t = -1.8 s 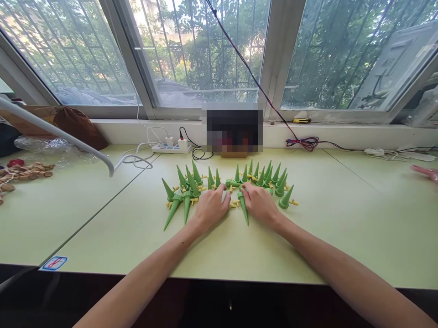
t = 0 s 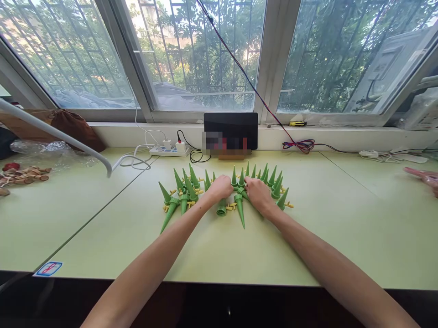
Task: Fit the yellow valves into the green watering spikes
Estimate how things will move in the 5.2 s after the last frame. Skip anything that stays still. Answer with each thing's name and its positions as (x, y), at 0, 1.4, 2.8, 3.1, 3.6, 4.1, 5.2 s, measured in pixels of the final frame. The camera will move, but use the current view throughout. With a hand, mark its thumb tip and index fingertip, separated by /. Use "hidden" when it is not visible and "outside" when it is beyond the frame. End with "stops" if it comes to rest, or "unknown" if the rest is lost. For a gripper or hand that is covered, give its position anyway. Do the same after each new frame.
green watering spike with yellow valve: (240, 208) (240, 208) (241, 211) (241, 211) (239, 198) (232, 199) (224, 196)
left hand: (226, 187)/(229, 191) (225, 204)/(229, 210) (221, 193)/(226, 195) (224, 196)/(228, 196) (227, 199)/(230, 199) (231, 194)/(230, 183) (227, 193)/(226, 184)
right hand: (249, 187)/(246, 188) (251, 188)/(246, 186) (239, 197)/(240, 196) (237, 199)/(240, 199) (239, 198)/(239, 198) (233, 190)/(232, 185) (233, 201)/(228, 201)

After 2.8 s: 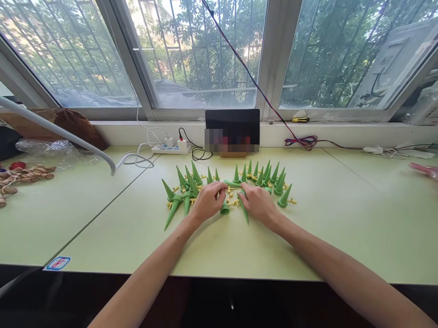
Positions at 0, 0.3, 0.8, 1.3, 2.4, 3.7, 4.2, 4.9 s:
green watering spike with yellow valve: (244, 208) (244, 208) (241, 195) (234, 195) (226, 193) stops
left hand: (224, 190)/(229, 192) (227, 192)/(230, 192) (230, 196)/(233, 195) (233, 191)/(233, 180) (230, 190)/(229, 181) (230, 194)/(230, 185) (229, 191)/(228, 181) (233, 192)/(231, 179)
right hand: (241, 193)/(242, 193) (240, 196)/(243, 195) (242, 195)/(242, 195) (236, 186)/(234, 182) (236, 197)/(231, 198) (239, 185)/(238, 184) stops

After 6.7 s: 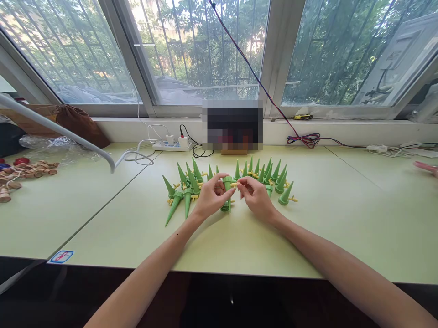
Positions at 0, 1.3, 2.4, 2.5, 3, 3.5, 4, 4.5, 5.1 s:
right hand: (237, 184)/(237, 187) (236, 185)/(239, 193) (235, 186)/(237, 191) (236, 185)/(239, 195) (236, 185)/(239, 194) (235, 186)/(238, 193) (236, 185)/(238, 193) (238, 183)/(243, 197) (238, 184)/(245, 197)

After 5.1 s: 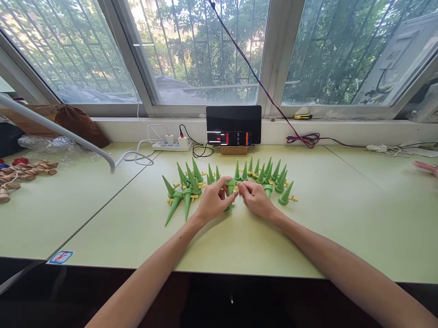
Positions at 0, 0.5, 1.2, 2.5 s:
left hand: (237, 193)/(234, 182) (238, 194)/(235, 183) (231, 185)/(231, 178) (226, 197)/(226, 202)
right hand: (238, 183)/(245, 197) (238, 182)/(248, 199) (244, 176)/(250, 194) (237, 191)/(232, 190)

